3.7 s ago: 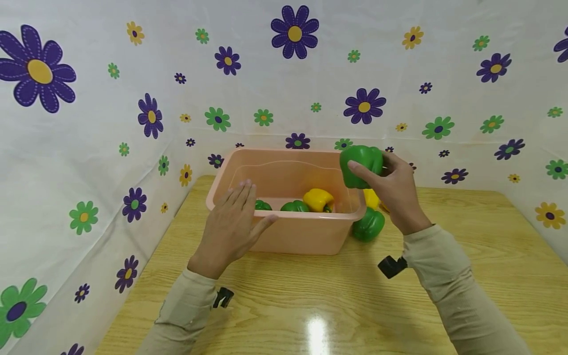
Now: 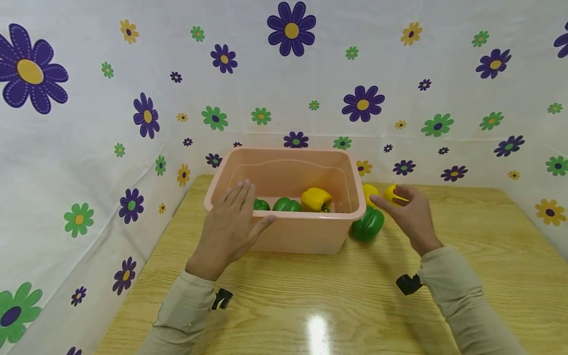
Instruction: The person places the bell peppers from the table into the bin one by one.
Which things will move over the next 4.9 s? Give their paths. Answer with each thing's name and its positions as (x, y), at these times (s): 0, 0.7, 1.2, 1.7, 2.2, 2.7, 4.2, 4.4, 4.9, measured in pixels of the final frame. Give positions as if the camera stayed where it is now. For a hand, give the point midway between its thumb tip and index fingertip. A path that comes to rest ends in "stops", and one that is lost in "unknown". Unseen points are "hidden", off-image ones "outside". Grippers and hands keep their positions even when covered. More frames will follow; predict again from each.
green bell pepper: (367, 224) (367, 224) (367, 224) (368, 224) (367, 224) (368, 224) (376, 216) (378, 214) (383, 203)
right hand: (369, 190) (362, 205) (356, 212) (352, 215) (351, 217) (351, 218) (360, 212) (363, 209) (369, 200)

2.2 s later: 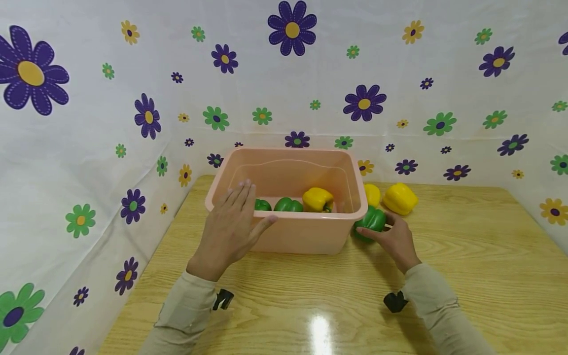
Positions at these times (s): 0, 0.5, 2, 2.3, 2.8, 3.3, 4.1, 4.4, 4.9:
green bell pepper: (369, 224) (370, 224) (378, 216) (380, 213) (385, 203) (388, 192) (386, 178) (384, 174) (375, 168)
right hand: (353, 217) (353, 218) (362, 212) (364, 209) (370, 199) (373, 190) (373, 177) (371, 173) (363, 168)

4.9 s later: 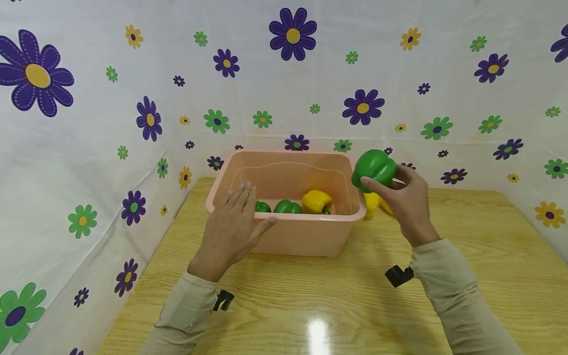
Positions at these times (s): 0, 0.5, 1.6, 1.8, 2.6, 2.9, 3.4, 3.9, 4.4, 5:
green bell pepper: (374, 171) (364, 168) (343, 167) (340, 167) (316, 194) (262, 201) stops
right hand: (362, 171) (351, 168) (331, 168) (328, 168) (324, 164) (328, 164) (338, 162) (358, 157) (368, 165) (361, 180)

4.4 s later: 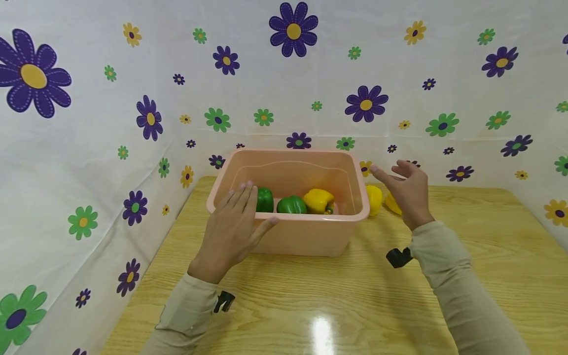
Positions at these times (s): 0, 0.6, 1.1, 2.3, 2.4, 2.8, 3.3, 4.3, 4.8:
right hand: (371, 164) (364, 179) (363, 189) (359, 198) (358, 199) (357, 200) (357, 201) (362, 202) (362, 198)

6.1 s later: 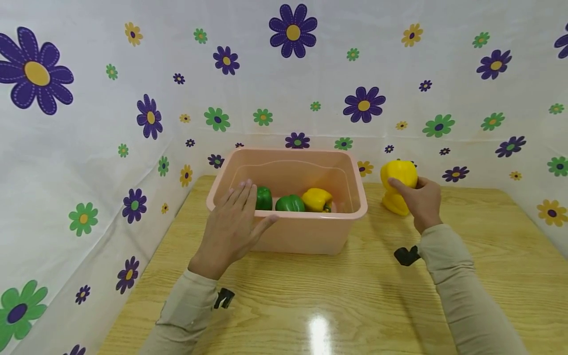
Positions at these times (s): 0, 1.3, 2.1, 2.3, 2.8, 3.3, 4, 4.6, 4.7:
yellow bell pepper: (399, 177) (392, 153) (379, 150) (375, 149) (368, 150) (361, 151) (342, 163) (287, 195) (287, 195)
right hand: (382, 176) (374, 155) (364, 150) (361, 150) (355, 151) (348, 153) (348, 154) (362, 150) (366, 150)

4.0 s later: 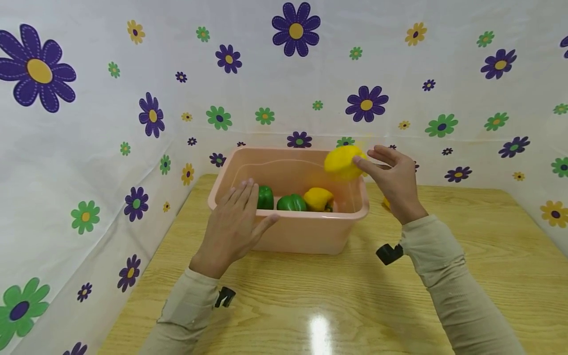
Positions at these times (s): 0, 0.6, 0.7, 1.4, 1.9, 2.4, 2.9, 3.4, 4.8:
yellow bell pepper: (344, 163) (289, 194) stops
yellow bell pepper: (387, 204) (387, 204) (387, 204) (387, 204) (387, 204) (387, 204) (387, 204) (397, 192) (396, 191)
right hand: (351, 153) (365, 150) (368, 149) (395, 153) (403, 163) (404, 177) (396, 189) (391, 195) (387, 200)

